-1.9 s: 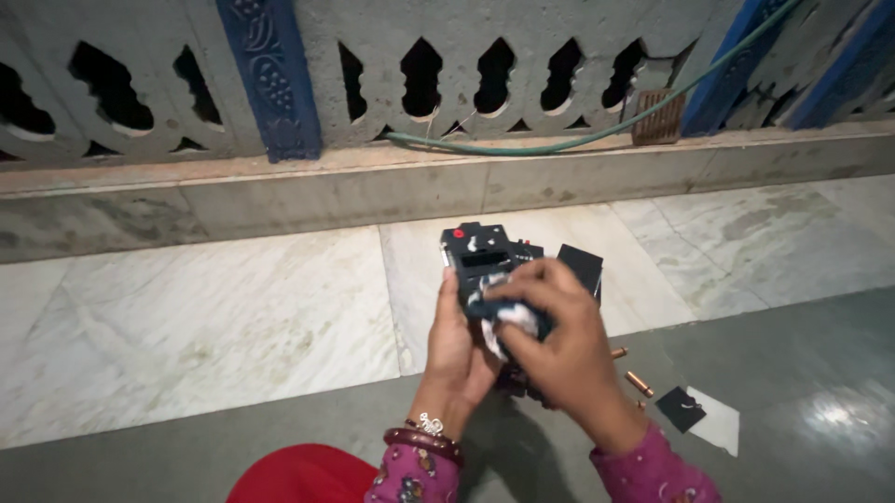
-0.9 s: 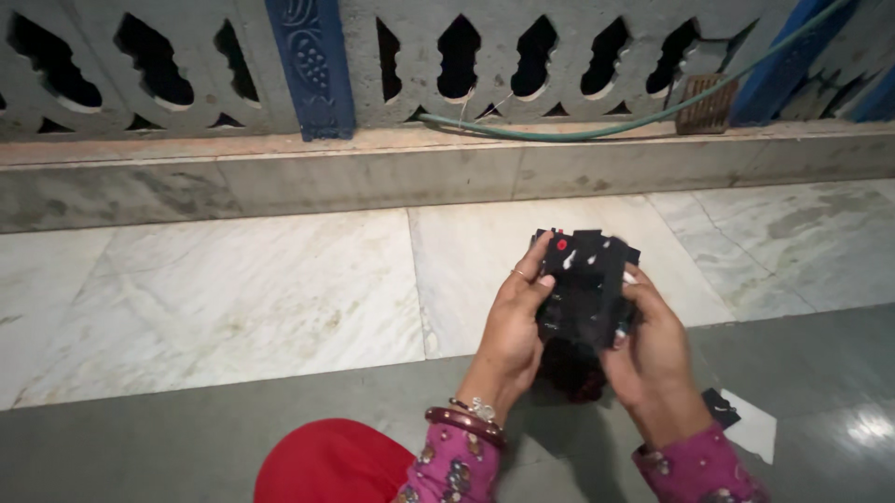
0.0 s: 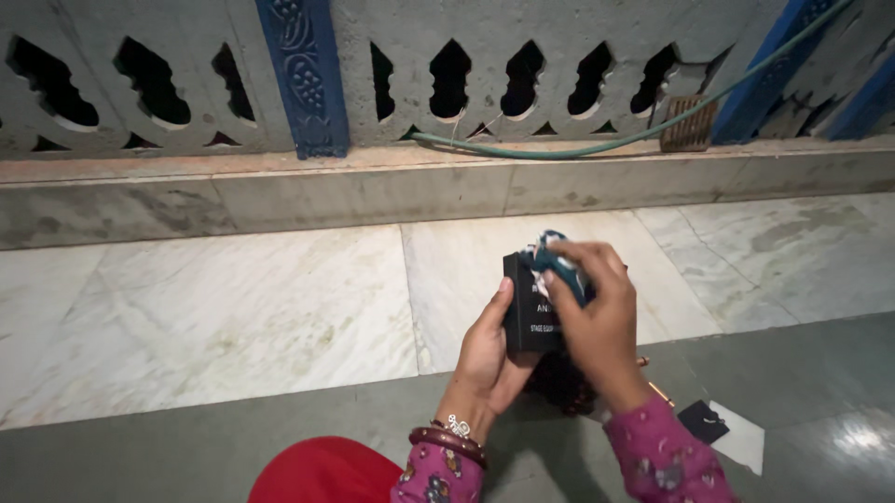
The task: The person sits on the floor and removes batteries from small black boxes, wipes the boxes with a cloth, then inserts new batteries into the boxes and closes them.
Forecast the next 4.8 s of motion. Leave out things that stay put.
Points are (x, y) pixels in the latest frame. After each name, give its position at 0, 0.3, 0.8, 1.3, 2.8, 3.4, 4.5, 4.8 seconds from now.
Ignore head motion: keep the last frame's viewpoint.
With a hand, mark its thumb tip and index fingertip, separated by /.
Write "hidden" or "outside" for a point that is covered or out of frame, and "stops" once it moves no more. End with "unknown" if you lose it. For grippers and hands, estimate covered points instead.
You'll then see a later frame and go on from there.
black plastic box with battery compartment: (533, 305) (534, 303) (510, 296) (507, 287) (511, 291) (507, 295) (505, 313) (493, 294)
teal and white cloth: (557, 265) (560, 275) (518, 303) (507, 334) (564, 248) (562, 265) (510, 269) (508, 335)
left hand: (503, 281)/(541, 275) (502, 278)/(542, 272) (475, 275)/(517, 269) (466, 276)/(509, 272) (484, 273)/(502, 268) (491, 276)/(513, 276) (469, 264)/(494, 239) (461, 260)/(478, 243)
right hand: (550, 277)/(554, 247) (566, 294)/(570, 265) (523, 331)/(515, 299) (520, 344)/(502, 311) (557, 265)/(554, 235) (566, 282)/(552, 252) (515, 292)/(505, 254) (518, 367)/(498, 329)

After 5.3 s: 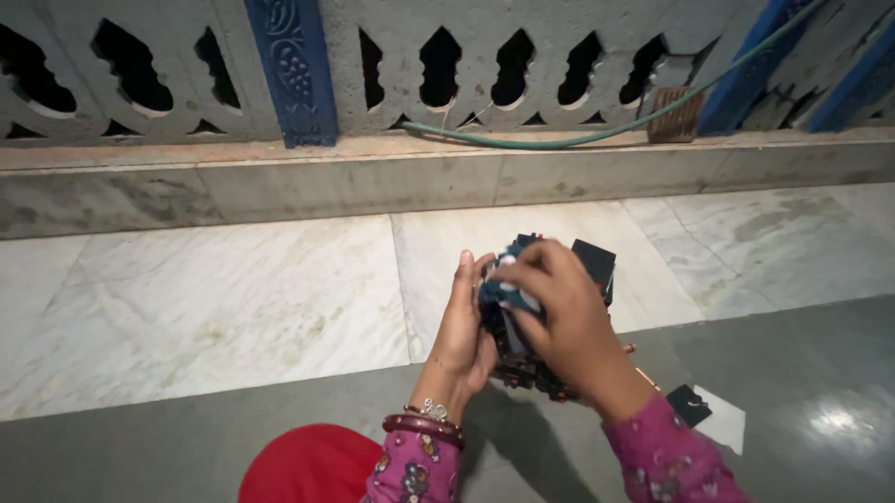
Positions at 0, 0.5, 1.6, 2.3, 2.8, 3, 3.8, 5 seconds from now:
black plastic box with battery compartment: (496, 310) (504, 315) (478, 303) (477, 296) (496, 295) (497, 301) (522, 279) (536, 280)
teal and white cloth: (509, 282) (522, 289) (506, 335) (520, 350) (510, 311) (527, 280) (598, 285) (579, 305)
left hand: (457, 257)/(499, 254) (479, 260)/(516, 268) (463, 263)/(475, 269) (437, 259)/(467, 278) (470, 259)/(503, 254) (469, 265)/(506, 250) (554, 315)/(494, 216) (560, 300)/(490, 217)
right hand: (516, 307)/(505, 274) (530, 306)/(514, 277) (531, 348)/(507, 318) (529, 359)/(517, 331) (511, 324)/(502, 292) (520, 283)/(518, 259) (601, 285)/(585, 264) (565, 291)/(571, 272)

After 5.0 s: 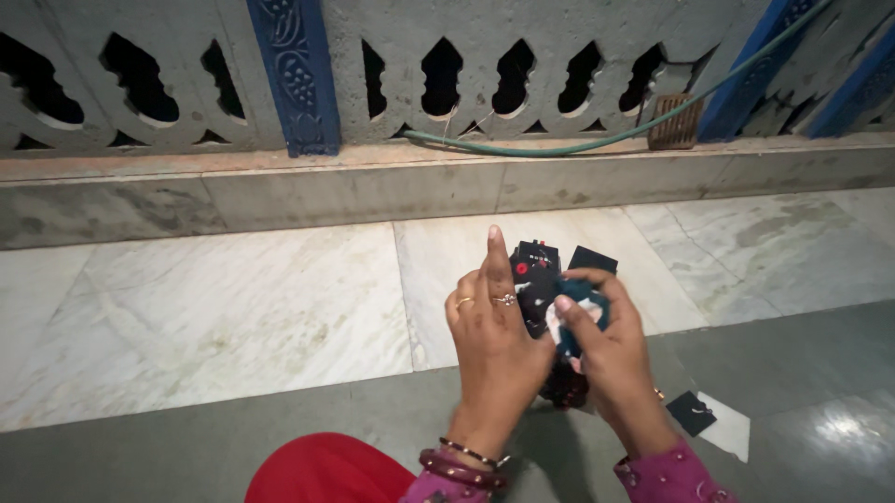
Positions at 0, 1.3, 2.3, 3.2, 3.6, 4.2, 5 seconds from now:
black plastic box with battery compartment: (533, 291) (539, 309) (630, 443) hidden hidden hidden (662, 438)
teal and white cloth: (576, 314) (656, 334) (679, 431) (726, 423) (702, 421) (709, 407) (708, 436)
copper AA battery: (639, 411) (639, 411) (639, 411) (654, 418) (660, 391) (658, 400) (647, 390)
left hand: (558, 309)/(487, 230) (502, 281)/(543, 288) (616, 431)/(607, 414) (652, 408)/(645, 404) (658, 391)/(657, 390) (661, 404)/(666, 385) (659, 399)/(642, 372)
right hand: (562, 301)/(568, 282) (646, 323)/(643, 312) (671, 421)/(675, 420) (729, 416)/(734, 416) (704, 417)/(712, 410) (702, 405)/(708, 387) (704, 428)/(706, 404)

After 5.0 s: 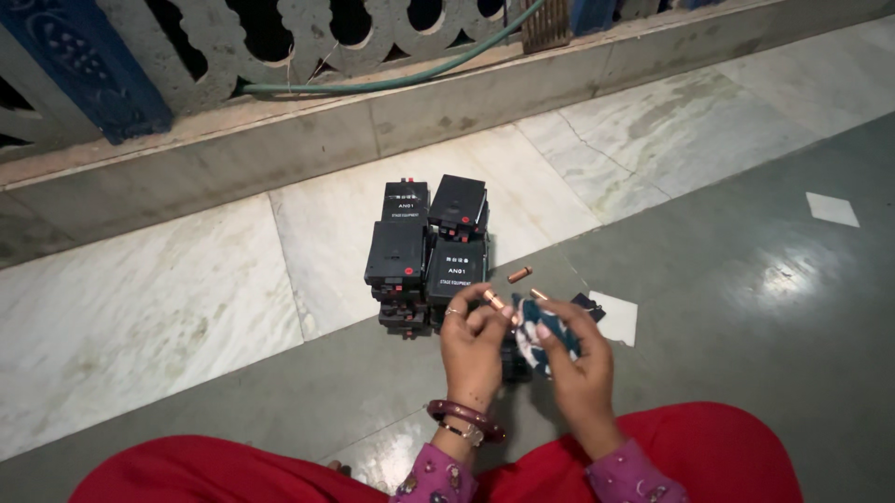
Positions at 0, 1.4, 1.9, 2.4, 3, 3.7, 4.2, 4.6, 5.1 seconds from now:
teal and white cloth: (543, 335) (548, 341) (632, 321) (633, 322) (634, 315) (571, 302) (578, 307) (605, 304) (616, 310)
copper AA battery: (498, 303) hidden (530, 315) hidden hidden hidden hidden (572, 310) (535, 307)
left hand: (506, 309)/(491, 287) (522, 328)/(525, 330) (519, 311)/(519, 311) (540, 303)/(545, 303) (556, 339)/(555, 332) (547, 296)/(556, 282) (555, 302)/(552, 312) (556, 304)/(557, 317) (544, 327)/(547, 325)
right hand: (539, 329)/(540, 305) (535, 330)/(538, 322) (623, 305)/(629, 307) (636, 318)/(648, 307) (631, 306)/(640, 302) (569, 322)/(567, 278) (566, 309)/(568, 290) (611, 292)/(611, 290) (626, 299)/(624, 298)

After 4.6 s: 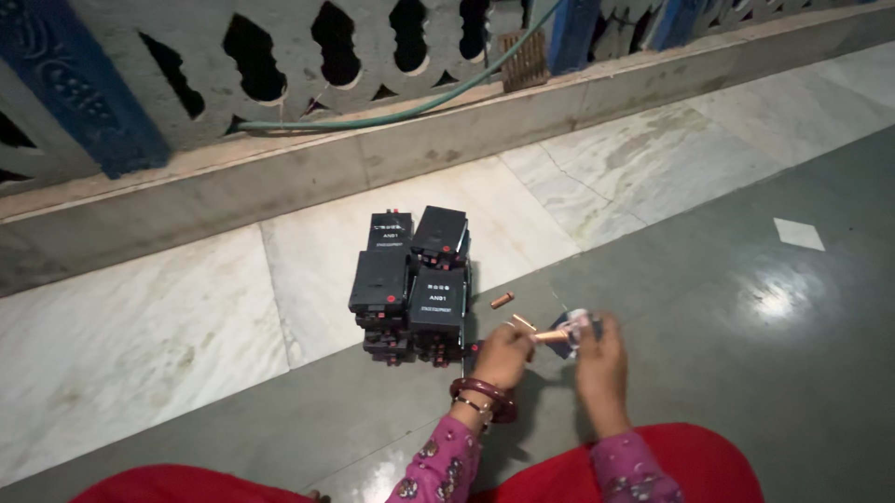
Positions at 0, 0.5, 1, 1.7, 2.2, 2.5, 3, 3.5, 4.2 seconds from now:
teal and white cloth: (579, 330) (591, 335) (592, 332) (539, 324) (401, 324) (325, 337) (261, 356) (277, 358) (334, 361)
copper AA battery: (551, 335) (516, 334) (518, 325) (520, 309) hidden hidden hidden hidden (336, 347)
left hand: (532, 331)/(535, 343) (524, 353)/(527, 351) (536, 323)/(535, 322) (520, 317)/(529, 301) (375, 313)/(378, 324) (283, 328)/(291, 333) (193, 359)/(199, 368) (227, 356)/(231, 373) (280, 357)/(292, 362)
right hand: (584, 318)/(584, 315) (600, 324)/(599, 323) (600, 321)/(598, 320) (540, 344)/(540, 305) (387, 327)/(384, 315) (307, 345)/(306, 329) (238, 364)/(240, 352) (261, 363)/(261, 352) (319, 364)/(322, 343)

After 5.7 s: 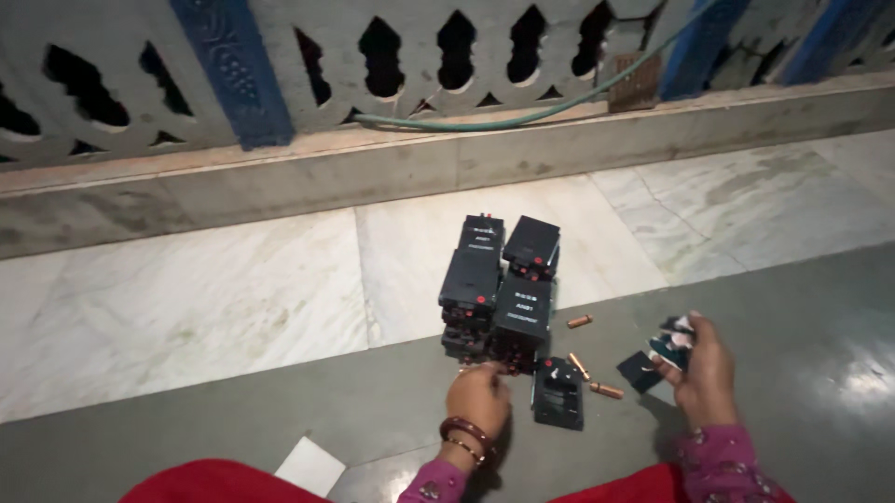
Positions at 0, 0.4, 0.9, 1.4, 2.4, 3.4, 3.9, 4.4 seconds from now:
black plastic box with battery compartment: (558, 393) (558, 393) (558, 393) (558, 393) (558, 393) (559, 384) (556, 387) (495, 362)
teal and white cloth: (673, 345) (670, 338) (668, 336) (640, 320) (633, 335) stops
copper AA battery: (579, 321) (579, 321) (595, 317) (618, 311) (564, 343) (585, 354) (586, 361) (549, 334)
left hand: (501, 383)/(504, 371) (595, 346)/(598, 343) (598, 323)/(595, 320) (625, 320)/(629, 291) (557, 337)/(558, 337) (581, 404)/(536, 367) (592, 426)/(535, 381) (510, 422)/(468, 354)
right hand: (694, 315)/(679, 323) (676, 331)/(675, 324) (671, 330)/(669, 324) (629, 318)/(623, 299) (626, 348)/(631, 321) (588, 363)/(584, 335) (592, 364)/(596, 345) (562, 345)/(559, 317)

